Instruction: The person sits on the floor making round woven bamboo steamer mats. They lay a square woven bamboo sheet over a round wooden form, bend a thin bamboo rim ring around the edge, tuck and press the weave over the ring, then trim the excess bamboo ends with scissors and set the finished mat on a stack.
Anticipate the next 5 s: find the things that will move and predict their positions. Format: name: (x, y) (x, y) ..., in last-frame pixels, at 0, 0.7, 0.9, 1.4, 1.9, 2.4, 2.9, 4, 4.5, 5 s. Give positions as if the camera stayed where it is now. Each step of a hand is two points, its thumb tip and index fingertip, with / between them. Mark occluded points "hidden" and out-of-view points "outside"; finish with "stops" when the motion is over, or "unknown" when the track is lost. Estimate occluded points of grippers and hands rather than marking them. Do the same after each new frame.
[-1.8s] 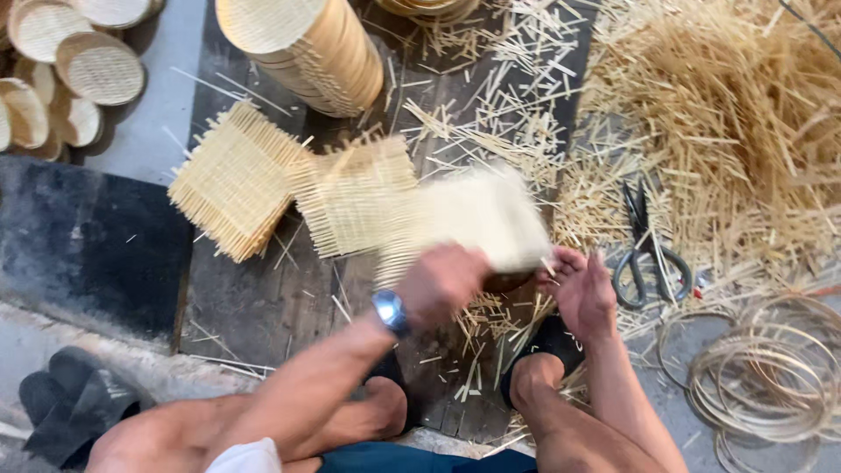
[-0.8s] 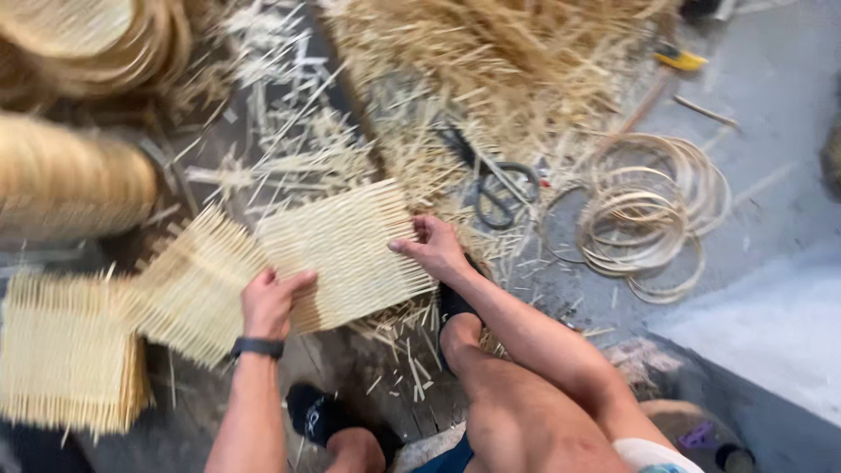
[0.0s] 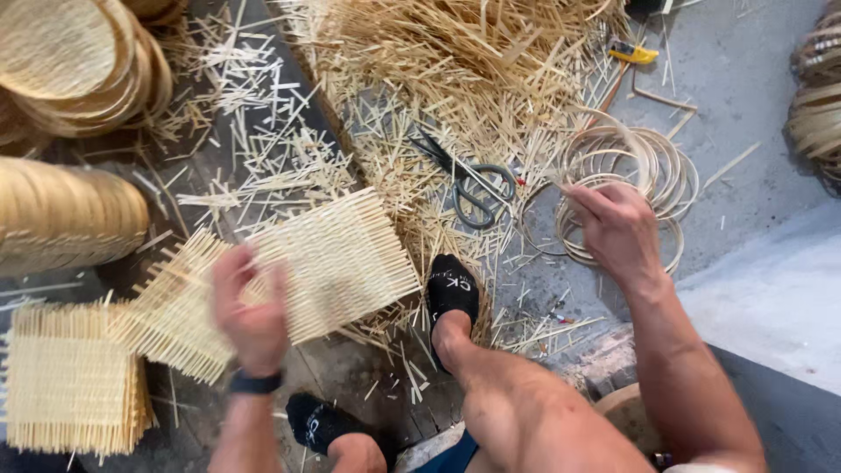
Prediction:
square woven bamboo sheet: (331, 263) (331, 263) (331, 263) (331, 263) (331, 263) (331, 263) (331, 263) (306, 230) stops
thin bamboo rim ring: (607, 155) (394, 305) (391, 305) (318, 257) (309, 245) (346, 239) (343, 240) hidden (352, 227) (347, 225)
left hand: (284, 267)/(249, 248) (264, 198)/(317, 262) (255, 217)/(304, 267) (218, 229)/(243, 239) (217, 220)/(242, 230) (300, 251)/(295, 250) (297, 249)/(297, 253) (315, 205)/(312, 198) (324, 199)/(325, 188) (328, 196)/(329, 188)
right hand: (573, 208)/(568, 198) (328, 257)/(310, 251) (308, 263)/(299, 257) (334, 157)/(338, 191) (348, 182)/(344, 196) (375, 209)/(378, 198) (376, 216)/(378, 204) (356, 274)/(339, 212) (350, 287)/(326, 237) (346, 281)/(327, 240)

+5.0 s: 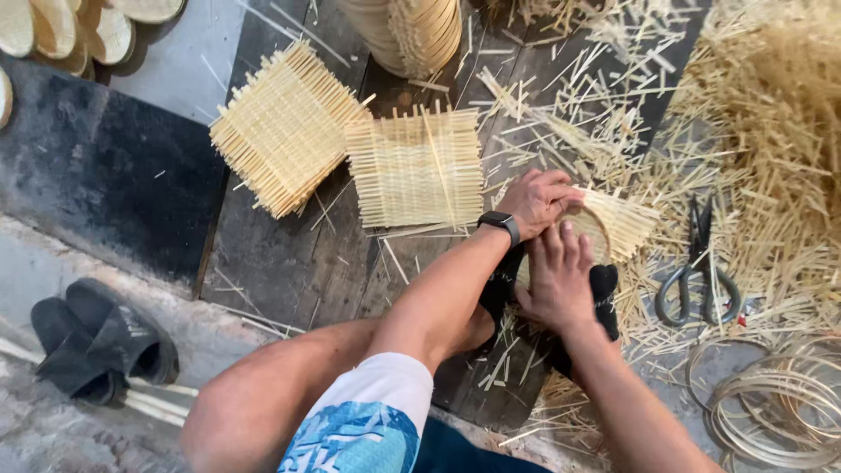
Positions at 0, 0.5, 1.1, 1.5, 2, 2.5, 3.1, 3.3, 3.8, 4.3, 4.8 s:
square woven bamboo sheet: (581, 234) (554, 259) (561, 261) (603, 264) (578, 253) (597, 261) (590, 260) (602, 268) (597, 270) (606, 270) (608, 276)
thin bamboo rim ring: (570, 242) (547, 258) (545, 256) hidden hidden hidden hidden hidden hidden hidden hidden
round wooden form with block handle: hidden hidden hidden (581, 221) (552, 248) (568, 256) (566, 255) (574, 263) (569, 266) (572, 269) (572, 276)
large metal scissors: (699, 267) (699, 267) (699, 267) (699, 267) (675, 272) (664, 325) (633, 308) (626, 291) (645, 291) (632, 281) (621, 270)
left hand: (577, 204)/(582, 197) (576, 203)/(560, 209) (568, 206)/(556, 205) (547, 256)/(558, 247) (573, 278)/(549, 210) (561, 296)/(579, 231) (575, 286)/(551, 224) (576, 292)/(562, 229) (549, 289)/(583, 237) (583, 299)/(576, 241) (558, 301)/(590, 254)
right hand: (525, 281)/(544, 238) (583, 211)/(581, 234) (598, 211)/(584, 224) (771, 329)/(785, 335) (654, 311)/(683, 296) (621, 345)/(626, 344) (614, 322)/(653, 322) (629, 309)/(660, 306) (645, 297)/(666, 293) (634, 291)/(662, 282) (630, 288)/(656, 276)

